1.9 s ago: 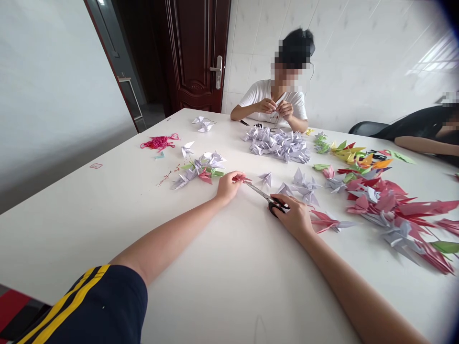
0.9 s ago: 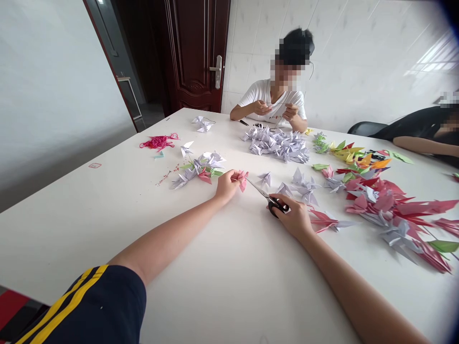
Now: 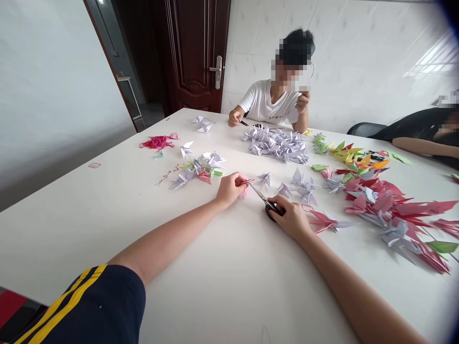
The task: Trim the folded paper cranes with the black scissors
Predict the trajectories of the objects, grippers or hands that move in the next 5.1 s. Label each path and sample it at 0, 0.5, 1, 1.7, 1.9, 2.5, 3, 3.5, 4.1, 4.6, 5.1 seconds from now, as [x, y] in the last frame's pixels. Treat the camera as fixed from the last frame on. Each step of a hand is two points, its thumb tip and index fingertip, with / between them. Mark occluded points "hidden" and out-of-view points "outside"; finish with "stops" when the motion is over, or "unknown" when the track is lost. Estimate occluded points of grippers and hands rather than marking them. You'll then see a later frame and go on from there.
black-handled scissors: [267, 202] [266, 201] [267, 201] [269, 198] [268, 197] [292, 187] [299, 185] [297, 185] [291, 191] [289, 190] [272, 198]
small pink paper crane: [244, 184] [242, 183] [242, 183] [239, 178] [239, 177] [236, 168] [201, 158] stops
small lavender paper crane: [283, 190] [283, 190] [283, 190] [283, 190] [283, 190] [283, 190] [283, 190] [283, 190] [271, 202] [257, 192] [249, 180]
left hand: [247, 185]/[246, 185] [246, 183]/[241, 183] [246, 184]/[241, 183] [241, 176]/[237, 179] [240, 174]/[236, 178] [235, 166]/[235, 168] [232, 166]/[223, 149] [240, 180]/[247, 169] [257, 199]/[270, 197] [252, 192]/[257, 193] [244, 179]/[245, 178]
right hand: [270, 209]/[269, 203] [270, 210]/[269, 203] [269, 209]/[269, 202] [270, 206]/[271, 198] [270, 207]/[270, 198] [288, 197]/[290, 188] [292, 194]/[298, 186] [285, 191]/[291, 187] [274, 199]/[284, 197] [279, 197]/[281, 189] [267, 202]/[282, 209]

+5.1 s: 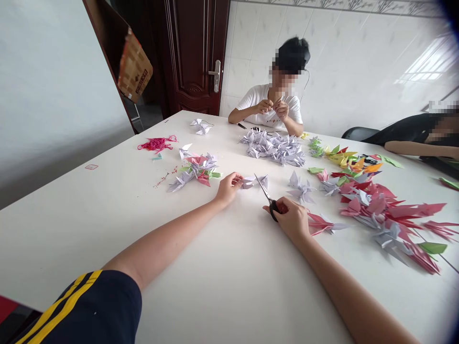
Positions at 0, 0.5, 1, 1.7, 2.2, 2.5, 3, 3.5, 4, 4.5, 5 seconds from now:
small lavender paper crane: [247, 183] [241, 176] [243, 181] [246, 183] [246, 183] [245, 183] [245, 183] [245, 183] [245, 182] [245, 182] [239, 177]

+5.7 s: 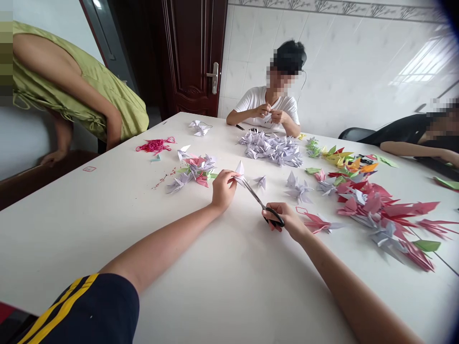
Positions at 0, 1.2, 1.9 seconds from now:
left hand: [233, 181]/[241, 176] [236, 185]/[246, 175] [200, 164]/[197, 153]

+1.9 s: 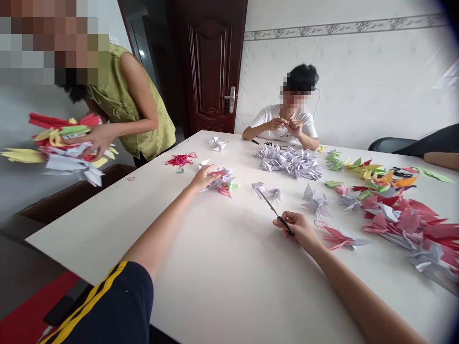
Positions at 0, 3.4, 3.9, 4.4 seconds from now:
black-handled scissors: [277, 214] [328, 196] [313, 198] [296, 200]
right hand: [270, 222]/[285, 227] [314, 196]/[319, 210] [301, 198]/[305, 212] [286, 201]/[291, 211]

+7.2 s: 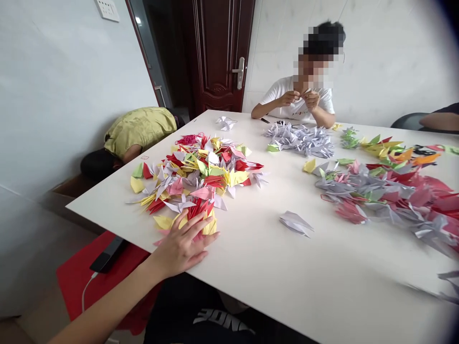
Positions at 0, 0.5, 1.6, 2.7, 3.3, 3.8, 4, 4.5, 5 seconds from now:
black-handled scissors: hidden [375, 223] [310, 200] [308, 176] [304, 179] [307, 178] [308, 178] [311, 177] [311, 177]
lavender folded paper crane: [297, 222] [297, 222] [288, 216] [278, 186] [284, 182] [282, 180] [282, 180] [284, 181] [288, 181]
lavender folded paper crane: [295, 226] [295, 226] [286, 220] [278, 192] [294, 204] stops
bunch of pink and yellow paper cranes: [188, 227] [204, 195] [209, 194] hidden hidden hidden hidden hidden hidden
left hand: [206, 248]/[220, 234] [209, 220]/[220, 213] [285, 220]/[291, 203] [285, 172]/[286, 178] [289, 173]/[290, 177] [285, 169]/[286, 175] [284, 169]/[282, 173] [285, 170]/[273, 162] [292, 181]/[290, 173]

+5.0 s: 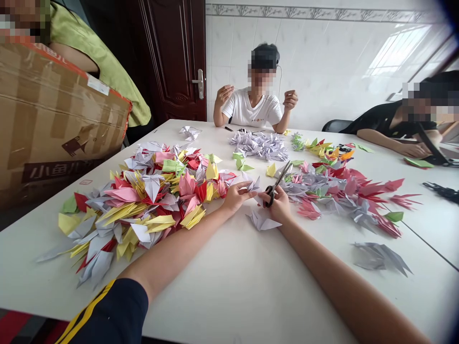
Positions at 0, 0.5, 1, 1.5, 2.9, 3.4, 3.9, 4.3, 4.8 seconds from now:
left hand: [259, 193]/[256, 184] [256, 187]/[252, 189] [257, 191]/[249, 193] [255, 191]/[246, 189] [254, 187]/[252, 189] [255, 189]/[253, 190] [253, 189]/[254, 188] [254, 189]/[254, 191] [249, 190]/[250, 191]

